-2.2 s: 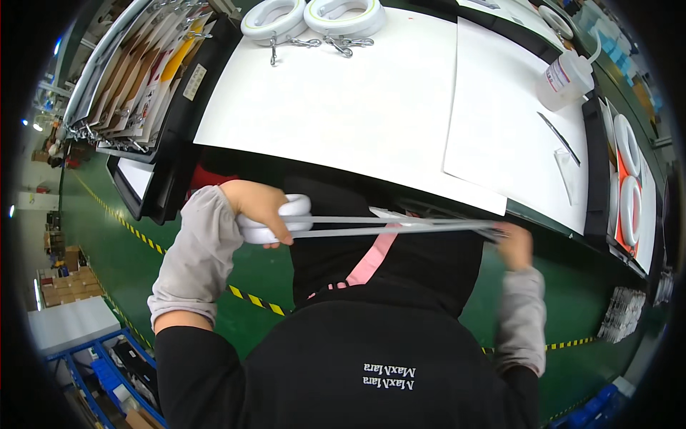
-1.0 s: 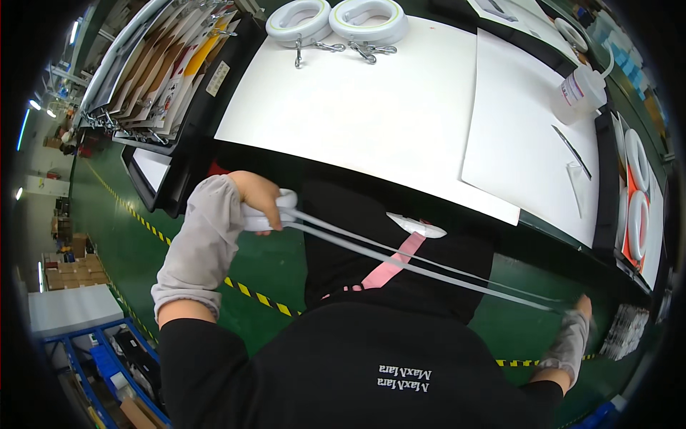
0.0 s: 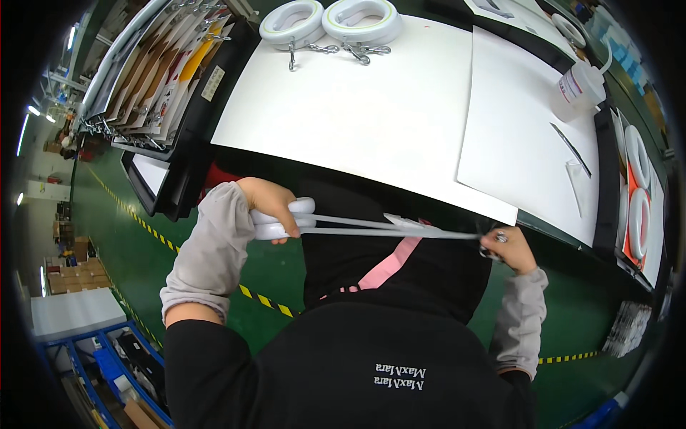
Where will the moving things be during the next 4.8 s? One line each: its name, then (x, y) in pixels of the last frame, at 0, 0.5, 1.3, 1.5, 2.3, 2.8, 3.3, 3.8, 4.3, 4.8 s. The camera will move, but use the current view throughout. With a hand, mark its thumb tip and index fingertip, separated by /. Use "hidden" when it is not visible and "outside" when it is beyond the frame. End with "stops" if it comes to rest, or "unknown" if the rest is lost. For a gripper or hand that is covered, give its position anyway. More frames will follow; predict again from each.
pair of white ring-shaped retractable leashes: (284, 219) (295, 222) (399, 241) (434, 171) (446, 32) stops
white ring-shaped retractable leash: hidden hidden hidden outside outside outside outside outside (128, 24) hidden
white ring-shaped retractable leash: hidden hidden hidden (129, 24) (129, 24) (129, 24) (129, 24) (120, 36) (113, 47) (118, 14)
left hand: (295, 239)/(291, 237) (302, 246)/(300, 243) (371, 296)/(390, 269) (394, 249)/(411, 213) (389, 34)/(395, 9) (375, 54)/(372, 37) outside outside/(151, 1) (148, 27)/(141, 23) (101, 17)/(108, 2)
right hand: (483, 242)/(484, 244) (544, 249)/(532, 248) (420, 312)/(401, 190) (536, 67)/(529, 49) (519, 82)/(515, 74) (520, 84)/(516, 79) (529, 89)/(524, 84) (537, 97)/(533, 93) (533, 98)/(529, 94) (527, 96)/(524, 91)

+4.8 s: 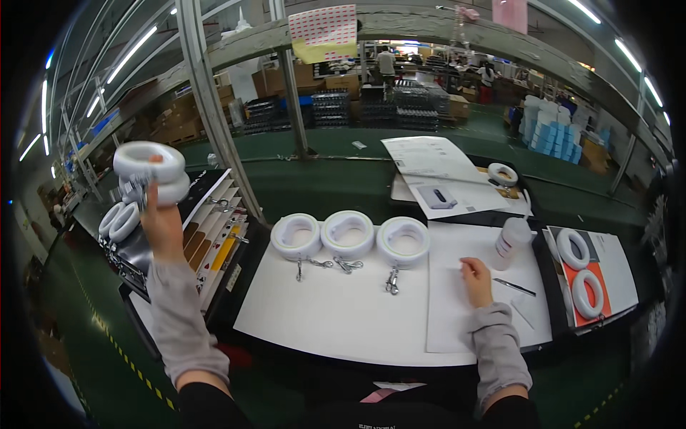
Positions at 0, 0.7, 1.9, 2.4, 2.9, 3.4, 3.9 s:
white ring-shaped retractable leash: (149, 161) (319, 396) (347, 390) (349, 393) (351, 408) (361, 391) (355, 404)
white ring-shaped retractable leash: (159, 188) (336, 399) (368, 390) (361, 396) (367, 397) (378, 393) (368, 407)
left hand: (147, 184)/(150, 165) (331, 410)/(339, 390) (349, 403)/(359, 392) (351, 394)/(360, 389) (351, 389)/(362, 386) (369, 378)/(386, 378) (373, 386)/(381, 388)
right hand: (464, 266)/(461, 263) (352, 419)/(325, 399) (350, 412)/(339, 403) (355, 391)/(350, 367) (354, 402)/(335, 382) (405, 342)/(367, 342) (368, 387)/(350, 374)

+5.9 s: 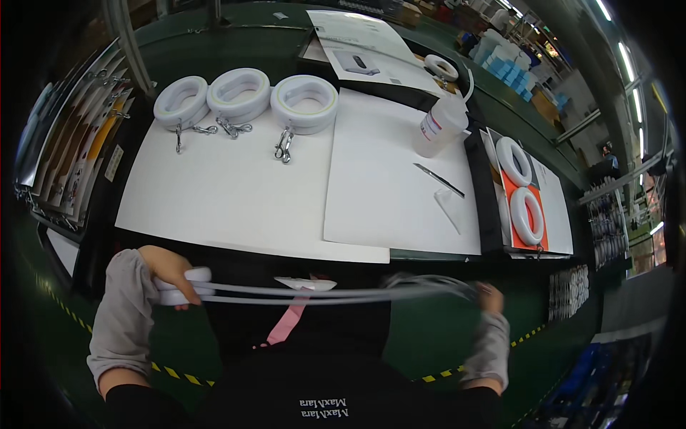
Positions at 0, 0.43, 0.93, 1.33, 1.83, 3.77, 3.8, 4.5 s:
white ring-shaped retractable leash: (188, 279) (211, 276) (185, 279) (206, 278) (209, 283) (206, 277) (205, 278) (293, 259)
white ring-shaped retractable leash: (185, 294) (207, 295) (182, 296) (200, 295) (209, 300) (208, 292) (207, 295) (310, 281)
left hand: (199, 302)/(197, 300) (215, 312)/(208, 301) (197, 309)/(193, 307) (212, 312)/(206, 305) (225, 307)/(221, 306) (236, 264)/(222, 300) (238, 265)/(226, 302) (302, 212)/(319, 272)
right hand: (486, 296)/(482, 296) (356, 321)/(358, 315) (460, 278)/(459, 279) (415, 299)/(411, 292) (335, 292)/(338, 290) (589, 295)/(585, 304) (586, 292)/(582, 301) (435, 253)/(377, 184)

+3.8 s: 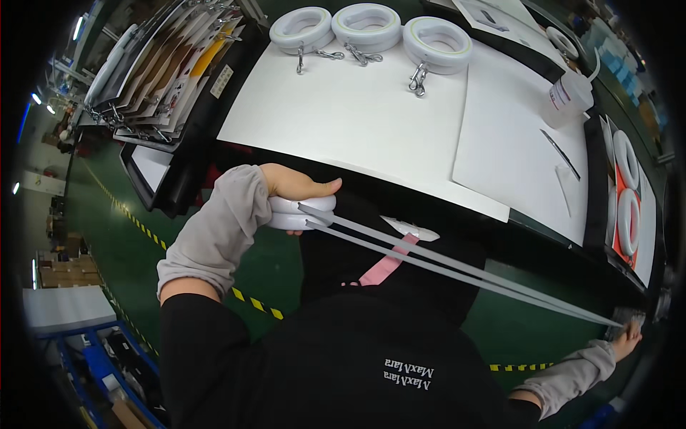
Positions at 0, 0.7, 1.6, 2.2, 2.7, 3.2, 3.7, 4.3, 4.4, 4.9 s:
white ring-shaped retractable leash: (302, 204) (439, 186) (516, 63) (508, 63) (513, 59) (532, 126) (480, 239) (436, 249) (436, 237) (418, 231)
white ring-shaped retractable leash: (300, 221) (440, 216) (507, 78) (502, 73) stops
left hand: (350, 191)/(324, 230) (461, 135)/(456, 209) (515, 78)/(513, 64) (491, 98)/(494, 96) (488, 88)/(504, 69) (524, 151)/(523, 133) (472, 267)/(479, 246) (422, 287)/(440, 254) (424, 284)/(441, 250) (422, 267)/(432, 236)
right hand: (640, 329)/(634, 337) (576, 215)/(530, 129) (533, 116)/(532, 112) (497, 120)/(506, 114) (529, 122)/(528, 116) (556, 195)/(564, 186) (472, 251)/(495, 211) (445, 271)/(458, 274) (440, 274)/(430, 271) (432, 271)/(430, 253)

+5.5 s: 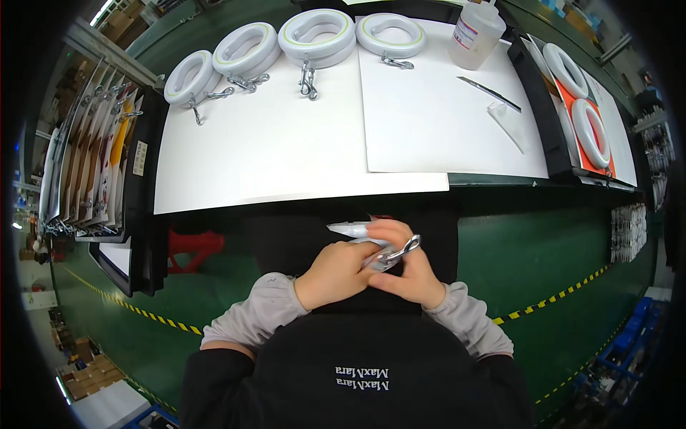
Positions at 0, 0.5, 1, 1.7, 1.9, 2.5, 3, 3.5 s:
white ring-shaped retractable leash: (373, 253) (293, 256) (298, 255) (337, 239) (348, 239) (354, 241) (361, 241) (341, 249)
left hand: (377, 266)/(378, 260) (281, 226)/(290, 254) (286, 228)/(299, 255) (323, 219)/(330, 248) (336, 219)/(335, 253) (352, 215)/(349, 254) (355, 216)/(355, 254) (322, 217)/(341, 250)
right hand: (368, 273)/(368, 242) (624, 274)/(626, 263) (537, 221)/(528, 202) (448, 217)/(456, 219) (370, 243)/(379, 240) (391, 234)/(359, 215) (399, 224)/(375, 205) (565, 210)/(559, 193)

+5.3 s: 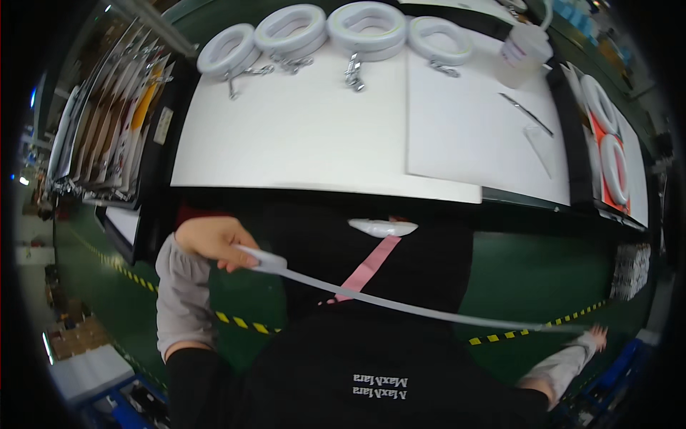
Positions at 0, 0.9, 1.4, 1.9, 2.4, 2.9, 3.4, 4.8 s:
white ring-shaped retractable leash: (259, 258) (284, 241) (340, 239) (293, 240) (324, 233) (318, 237) (315, 231) (367, 252)
left hand: (261, 263)/(259, 267) (280, 222)/(281, 247) (350, 256)/(337, 248) (294, 246)/(285, 251) (332, 262)/(325, 240) (311, 253)/(321, 244) (309, 246)/(311, 238) (362, 285)/(360, 264)
right hand: (607, 320)/(607, 311) (567, 298)/(568, 292) (358, 277)/(356, 281) (560, 308)/(560, 307) (384, 259)/(375, 259) (497, 239)/(498, 246) (545, 242)/(527, 242) (397, 252)/(384, 234)

